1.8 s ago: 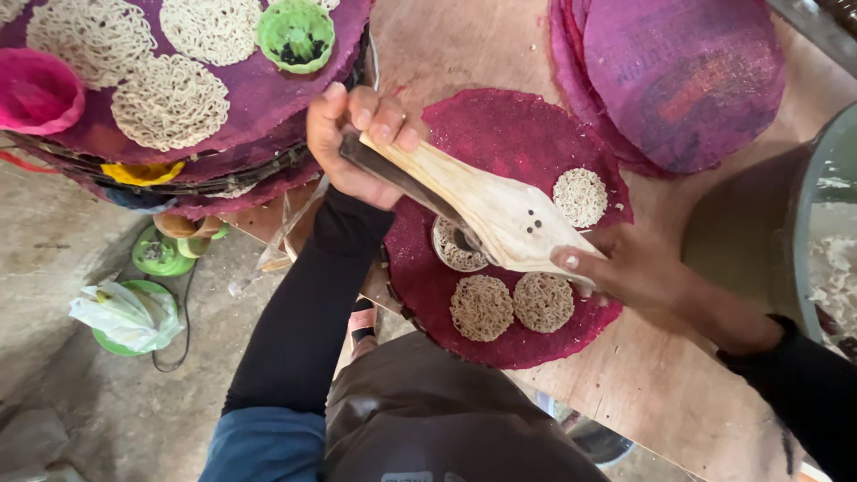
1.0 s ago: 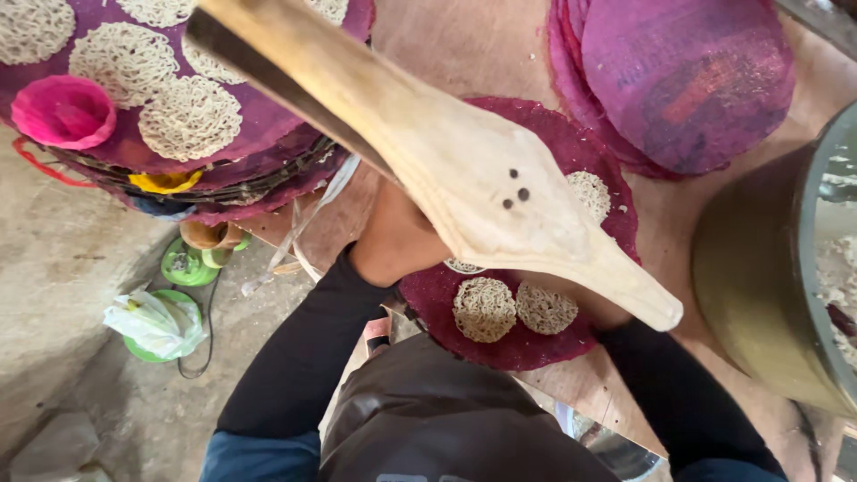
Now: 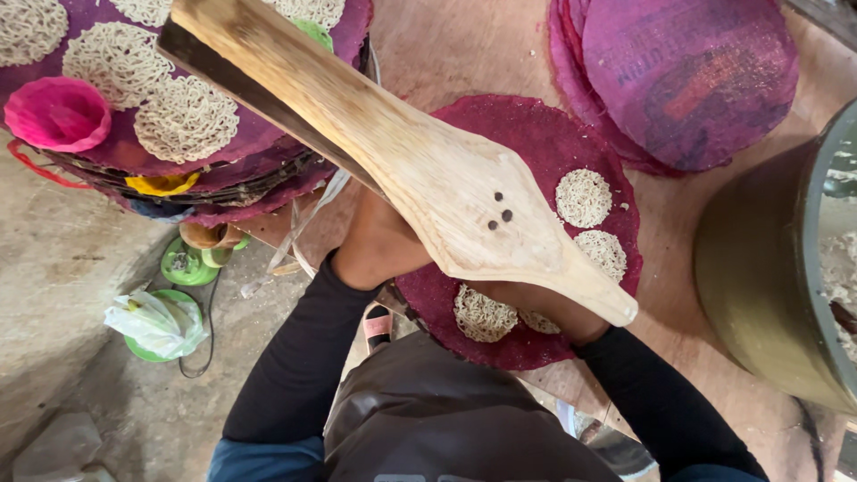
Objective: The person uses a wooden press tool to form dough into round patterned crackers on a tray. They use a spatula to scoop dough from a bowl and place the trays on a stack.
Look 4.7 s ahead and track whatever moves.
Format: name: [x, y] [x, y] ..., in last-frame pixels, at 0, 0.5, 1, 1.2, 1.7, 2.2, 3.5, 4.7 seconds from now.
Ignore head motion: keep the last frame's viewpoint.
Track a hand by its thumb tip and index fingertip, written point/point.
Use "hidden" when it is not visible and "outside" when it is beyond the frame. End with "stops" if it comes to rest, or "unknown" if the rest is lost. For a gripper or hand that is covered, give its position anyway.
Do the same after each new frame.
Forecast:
light wooden press plunger: [475, 208] [469, 216] [417, 175] [466, 181] [788, 295] [781, 262] [483, 228] [445, 220]
dark wooden press base with metal barrel: [362, 174] [348, 182] [290, 166] [407, 196] [733, 259] [742, 232] [443, 248] [400, 232]
round tray with magenta mesh: [520, 234] [520, 234] [520, 234] [520, 234] [531, 236] [537, 239] [517, 249] [517, 249]
left hand: [469, 229]/[458, 159] [462, 234]/[443, 162] [427, 205]/[401, 139] [464, 196]/[448, 152] [402, 227]/[383, 202] [429, 291]/[405, 299] [266, 85]/[306, 143] [223, 123]/[282, 159]
right hand: [512, 191]/[446, 199] [519, 182]/[451, 203] [477, 154]/[496, 102] [560, 233]/[511, 179] [648, 338]/[653, 325] [668, 306]/[671, 302] [551, 243]/[542, 283] [503, 241]/[516, 251]

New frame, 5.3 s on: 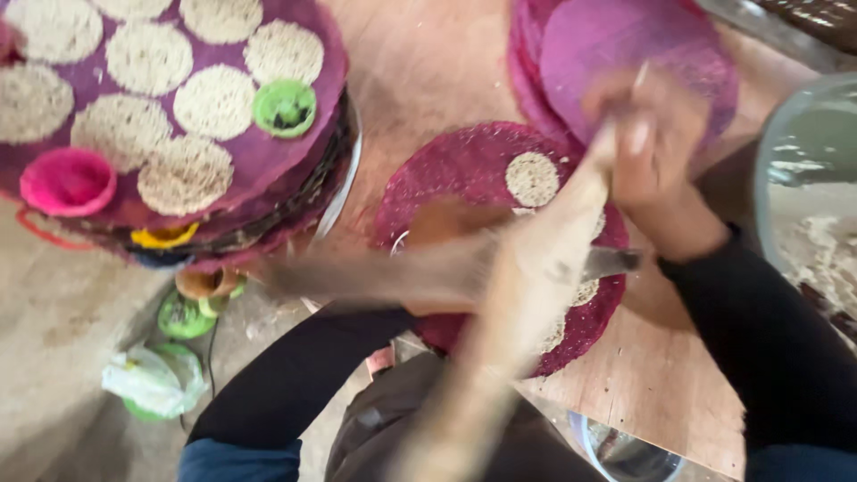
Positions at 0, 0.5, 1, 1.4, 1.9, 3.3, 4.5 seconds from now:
light wooden press plunger: [542, 268] [730, 322] outside outside [804, 139] [708, 127] [596, 114]
dark wooden press base with metal barrel: [462, 270] [550, 258] [758, 329] [809, 195] [736, 254] [702, 228] [628, 220]
long dark knife-like spatula: [855, 337] [855, 337] [855, 337] outside outside outside [774, 274]
left hand: [537, 267]/[532, 241] [559, 312]/[550, 282] [770, 377]/[776, 332] outside [750, 214]/[741, 173] [707, 183]/[724, 164] [631, 173]/[627, 160]
right hand: [583, 123]/[578, 136] [691, 314]/[734, 314] unknown

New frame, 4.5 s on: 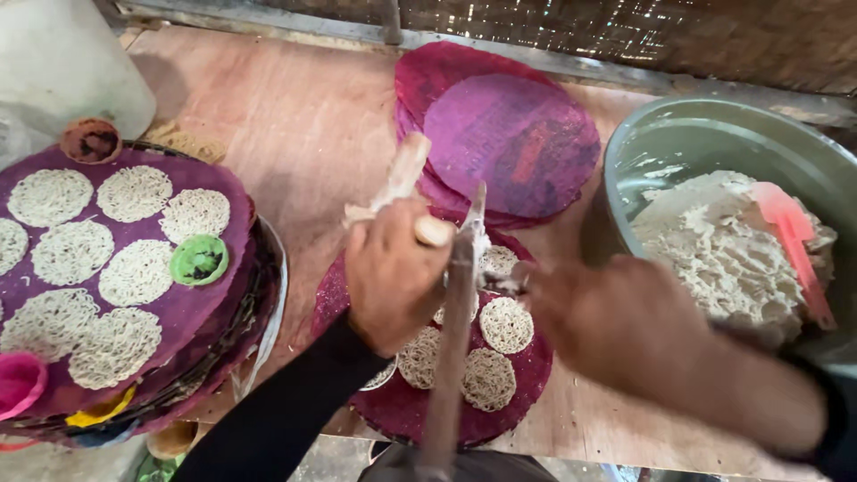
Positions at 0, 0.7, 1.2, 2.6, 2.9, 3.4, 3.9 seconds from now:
light wooden press plunger: [399, 198] [353, 164] [490, 365] [539, 264] [455, 281] [403, 303] [401, 311]
dark wooden press base with metal barrel: [462, 274] [408, 203] [338, 265] [406, 328] [405, 331] [367, 329] [368, 336]
long dark knife-like spatula: [562, 292] [651, 271] [763, 309] hidden hidden hidden hidden
left hand: [449, 235]/[441, 225] [415, 188]/[392, 175] [400, 210]/[377, 195] [236, 330]/[288, 236] [179, 255]/[255, 224] [203, 253]/[238, 250] [199, 270]/[235, 258]
right hand: [551, 317]/[531, 289] [688, 328]/[678, 314] [535, 279]/[426, 334] [556, 330]/[517, 329] [557, 297]/[536, 316] [484, 307]/[472, 322] [470, 319]/[475, 333]

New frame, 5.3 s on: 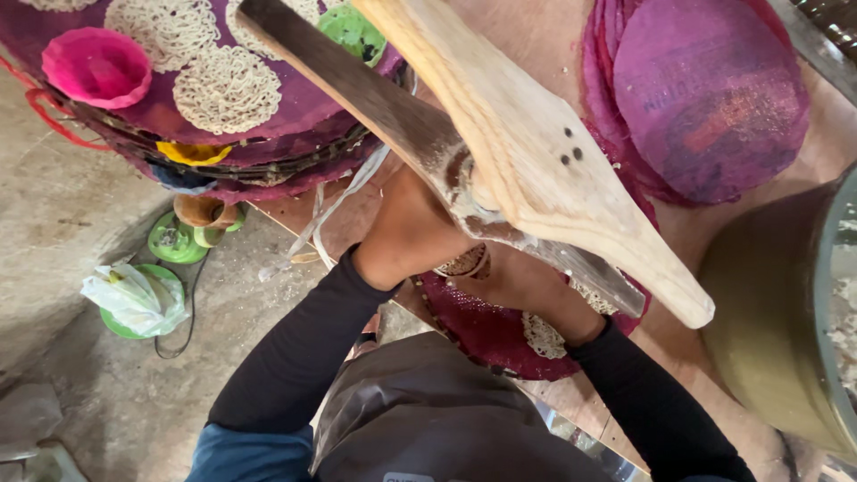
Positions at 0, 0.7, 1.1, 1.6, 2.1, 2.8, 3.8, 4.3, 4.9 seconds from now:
light wooden press plunger: [529, 154] [569, 125] [727, 191] [600, 189] [603, 196] [563, 181] [629, 158] [520, 119] [505, 106]
dark wooden press base with metal barrel: [462, 187] [514, 172] [625, 188] [552, 190] [557, 212] [509, 184] [567, 164] [447, 125] [428, 115]
white ring mold: [459, 258] hidden hidden [505, 225] [505, 225] [505, 225] [505, 225] [511, 217] hidden
left hand: [512, 223]/[496, 150] [556, 201]/[548, 136] [626, 169]/[655, 143] outside/[499, 53] [463, 35]/[484, 77] [420, 22]/[439, 62] [614, 200]/[620, 157] [543, 167]/[534, 122] [535, 150]/[518, 110]
right hand: [454, 285]/[452, 224] [536, 226]/[545, 164] [733, 281]/[662, 262] [634, 230]/[588, 236] [636, 232]/[610, 273] [587, 225]/[593, 246] [708, 183]/[619, 195] [506, 242]/[527, 189] [548, 172]/[559, 140]

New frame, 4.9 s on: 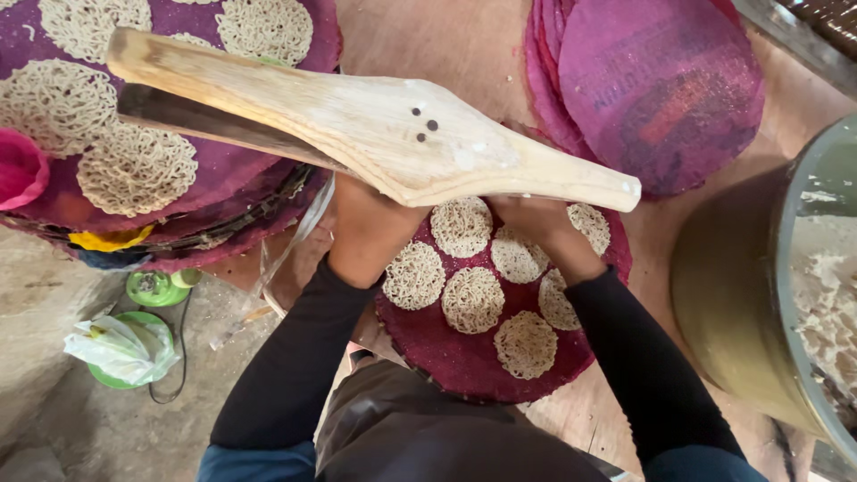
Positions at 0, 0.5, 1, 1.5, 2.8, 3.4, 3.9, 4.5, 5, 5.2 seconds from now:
light wooden press plunger: [408, 138] [471, 166] [733, 300] [806, 417] [654, 182] [804, 209] [781, 179] [781, 145] [657, 71] [620, 40]
dark wooden press base with metal barrel: [328, 161] [302, 208] [629, 336] [598, 332] [582, 335] [757, 367] [751, 320] [762, 267] [646, 202] [629, 162]
long dark knife-like spatula: hidden outside hidden hidden outside outside outside outside [786, 245] [771, 351]
left hand: [447, 179]/[424, 139] [489, 187]/[475, 140] [645, 285]/[692, 256] [580, 381]/[603, 342] [537, 258]/[583, 222] [737, 317]/[806, 275] [777, 260]/[772, 236] [814, 226]/[803, 204] [673, 105]/[635, 91] [695, 134]/[672, 108]
right hand: [486, 181]/[491, 147] [762, 180]/[763, 134] [783, 158]/[839, 81] [793, 384]/[836, 322] outside [847, 337]/[833, 326] outside outside [701, 330]/[750, 286] [741, 387]/[773, 351]

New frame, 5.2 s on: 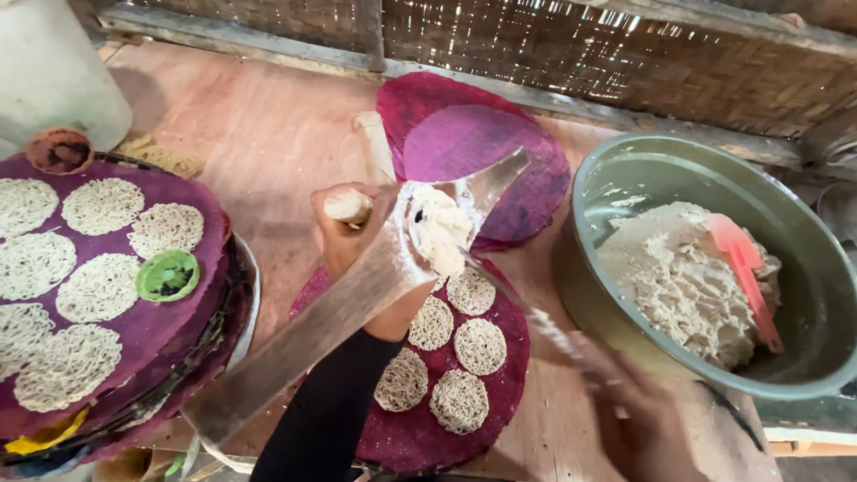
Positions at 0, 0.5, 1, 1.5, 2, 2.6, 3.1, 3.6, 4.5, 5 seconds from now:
light wooden press plunger: [368, 174] [375, 173] [467, 349] [564, 302] [463, 344] [380, 307] [336, 280] [354, 220] [345, 368] [455, 332]
dark wooden press base with metal barrel: [422, 241] [443, 235] [297, 258] [376, 301] [418, 385] [339, 347] [323, 343] [335, 275] [355, 423] [399, 372]
round tray with magenta mesh: [412, 355] [412, 355] [412, 355] [412, 355] [412, 355] [435, 352] [432, 344] [420, 344] [459, 333] [439, 346]
long dark knife-like spatula: [556, 335] [559, 356] [689, 322] stops
left hand: [449, 208]/[430, 196] [486, 232]/[466, 206] [359, 309]/[385, 259] [414, 315]/[397, 296] [442, 415]/[435, 392] [388, 352]/[363, 315] [334, 362]/[346, 317] [342, 291]/[349, 289] [385, 438]/[371, 404] [450, 377]/[429, 348]
right hand: [591, 371]/[582, 332] [595, 403]/[585, 398] [579, 316]/[582, 281] [596, 317]/[558, 273] [463, 446]/[489, 323] outside/[429, 473] [555, 428]/[571, 401] [548, 415]/[557, 386] [549, 289]/[563, 269] [591, 425]/[526, 378]

